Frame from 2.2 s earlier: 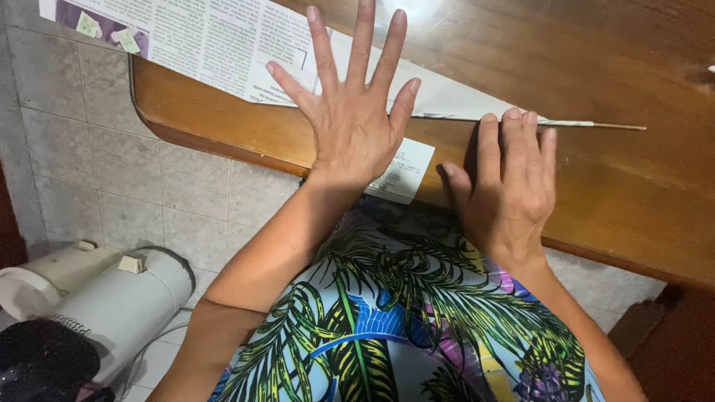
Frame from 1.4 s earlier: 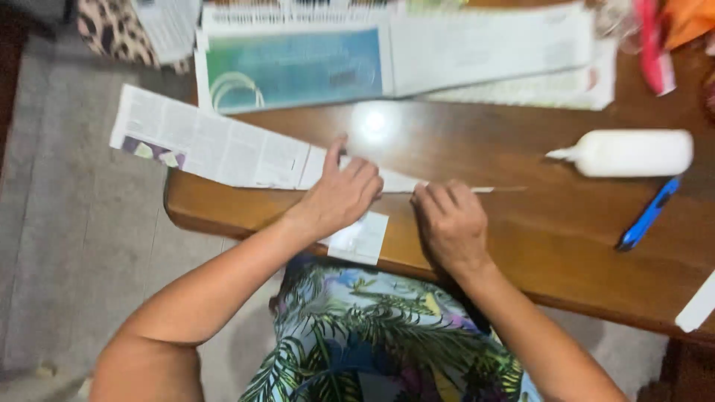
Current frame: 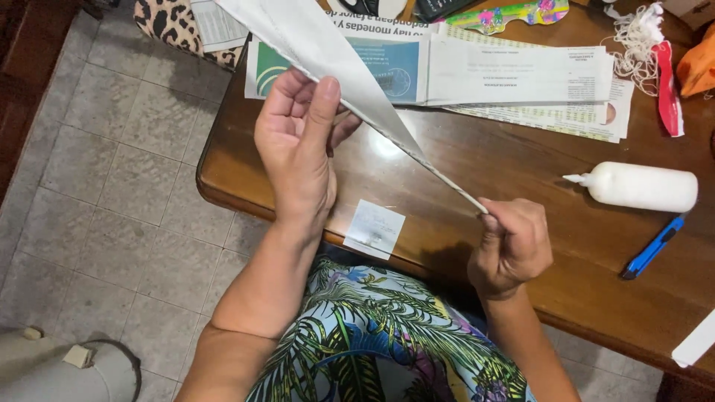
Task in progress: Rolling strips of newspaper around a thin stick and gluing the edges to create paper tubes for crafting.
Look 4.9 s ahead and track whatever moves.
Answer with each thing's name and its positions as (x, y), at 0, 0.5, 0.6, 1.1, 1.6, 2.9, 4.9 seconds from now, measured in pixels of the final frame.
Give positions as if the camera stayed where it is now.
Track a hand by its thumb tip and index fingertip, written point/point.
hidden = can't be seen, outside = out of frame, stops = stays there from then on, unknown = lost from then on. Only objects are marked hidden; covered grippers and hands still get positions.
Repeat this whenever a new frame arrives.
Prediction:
newspaper strip rolled on a thin stick: (341, 80) (335, 80) (345, 92) (363, 148) (362, 144) (386, 147) (435, 160)
left hand: (329, 86)/(313, 79) (349, 105)/(338, 90) (355, 109)/(345, 99) (396, 165)/(391, 171) (398, 160)/(393, 167) (389, 155)/(392, 161) (383, 149)/(384, 145)
right hand: (493, 215)/(486, 206) (504, 216)/(492, 197) (535, 207)/(538, 201) (585, 207)/(592, 204) (600, 208)/(603, 194) (639, 229)/(658, 215) (696, 254)/(703, 259)

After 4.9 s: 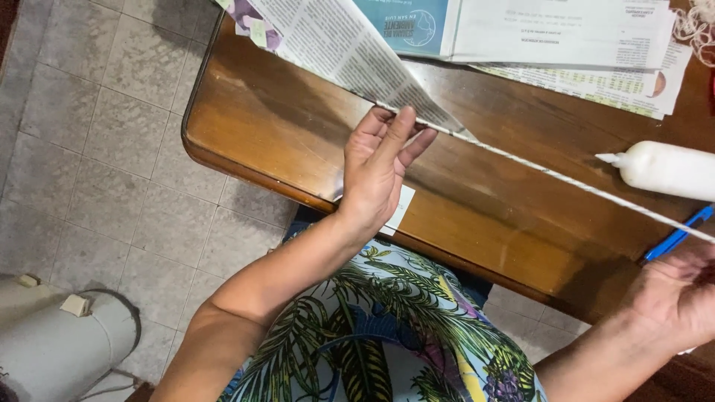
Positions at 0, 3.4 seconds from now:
newspaper strip rolled on a thin stick: (458, 132) (487, 130)
left hand: (407, 118)/(407, 113) (376, 80)/(367, 81)

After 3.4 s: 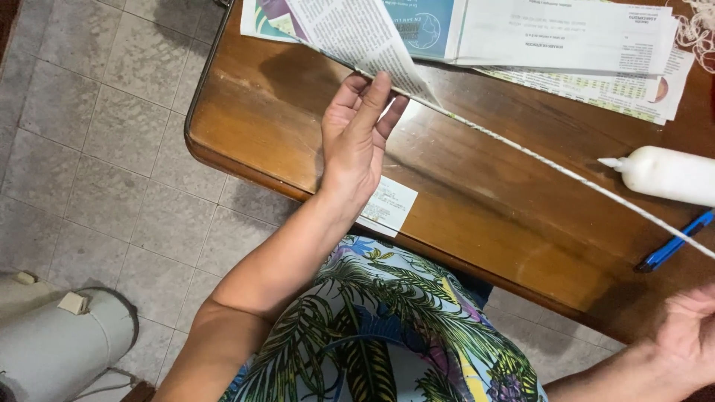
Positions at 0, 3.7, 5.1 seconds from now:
newspaper strip rolled on a thin stick: (492, 134) (504, 187) (494, 199)
white glue bottle: (670, 175) (670, 175) (672, 155)
left hand: (381, 82)/(371, 82) (358, 94)/(347, 85) (300, 117)/(299, 106)

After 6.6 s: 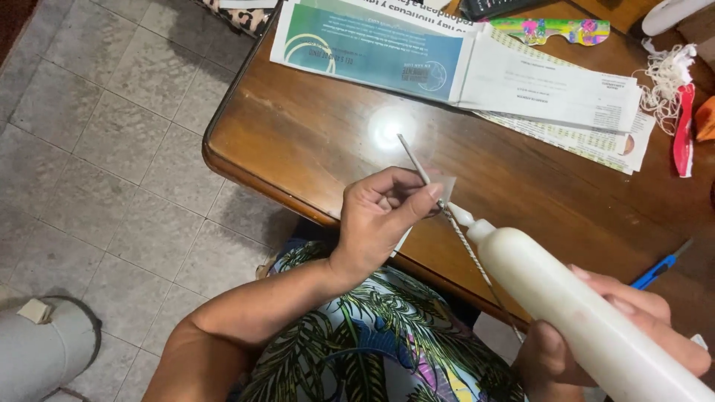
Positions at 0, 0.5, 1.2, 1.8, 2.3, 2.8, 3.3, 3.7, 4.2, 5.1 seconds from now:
newspaper strip rolled on a thin stick: (471, 255) (471, 255) (471, 259) (466, 258) (467, 264) (460, 248) (475, 238) (479, 234) (481, 237) (478, 240)
white glue bottle: (581, 318) (598, 303) (597, 304) (597, 300) (619, 221) (602, 224) stops
left hand: (436, 195)/(439, 184) (445, 203)/(448, 188) (451, 203)/(456, 191) (450, 202)/(452, 191) (433, 195)/(434, 190) (353, 136)/(351, 134) (372, 142)/(370, 134) (389, 155)/(391, 144) (396, 161)/(398, 149) (381, 156)/(384, 153)
right hand: (544, 315)/(627, 307) (567, 300)/(640, 286) (567, 288)/(612, 277) (564, 280)/(612, 281) (640, 223)/(634, 209) (517, 265)/(559, 222) (478, 250)/(489, 248) (499, 254)/(503, 249) (503, 262)/(498, 249) (486, 277)/(511, 256)

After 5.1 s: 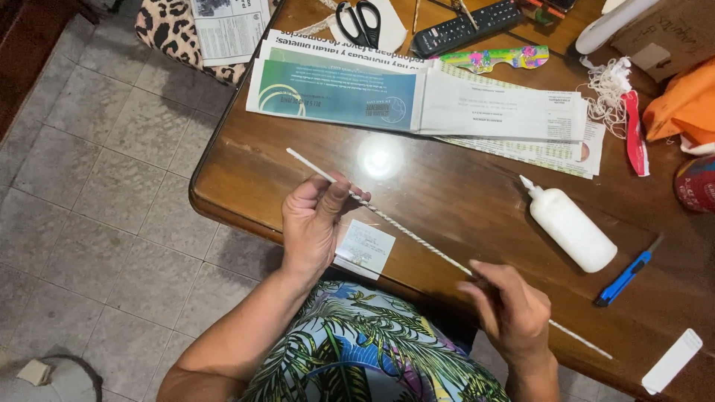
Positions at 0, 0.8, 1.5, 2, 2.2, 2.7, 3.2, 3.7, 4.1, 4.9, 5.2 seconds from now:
newspaper strip rolled on a thin stick: (441, 255) (440, 258) (443, 254) (462, 255) (456, 245) (408, 218) (386, 222) (384, 225) (376, 226) (295, 177) (267, 137)
left hand: (343, 187)/(347, 183) (349, 202)/(348, 193) (355, 202)/(352, 194) (356, 197)/(350, 185) (345, 190)/(346, 185) (223, 145)/(227, 136) (206, 148)/(208, 140) (202, 151)/(207, 140) (204, 161)/(212, 150) (413, 236)/(429, 233) (317, 168)/(330, 147)
right hand: (459, 289)/(477, 266) (474, 289)/(474, 270) (481, 277)/(474, 260) (493, 270)/(490, 261) (488, 264)/(483, 253) (467, 263)/(474, 239) (480, 262)/(485, 252) (471, 270)/(483, 258) (474, 270)/(473, 263) (436, 262)/(428, 255) (457, 263)/(445, 252)

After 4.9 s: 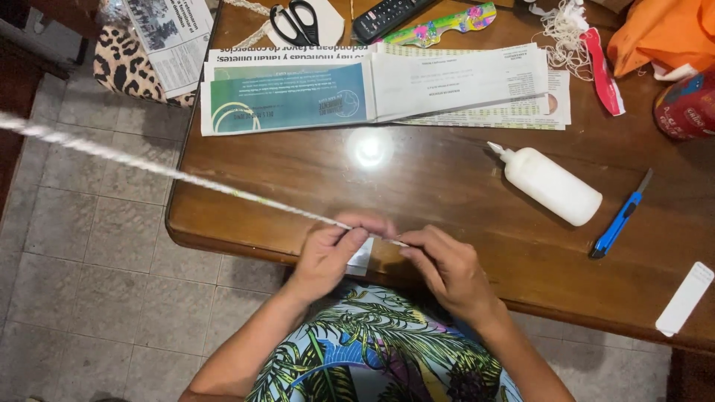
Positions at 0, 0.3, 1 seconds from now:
newspaper strip rolled on a thin stick: (240, 193) (199, 161) (230, 121)
left hand: (368, 228)/(386, 221) (258, 180)/(270, 156) (360, 216)/(387, 204)
right hand: (402, 248)/(394, 243) (423, 245)/(410, 236) (395, 250)/(389, 249)

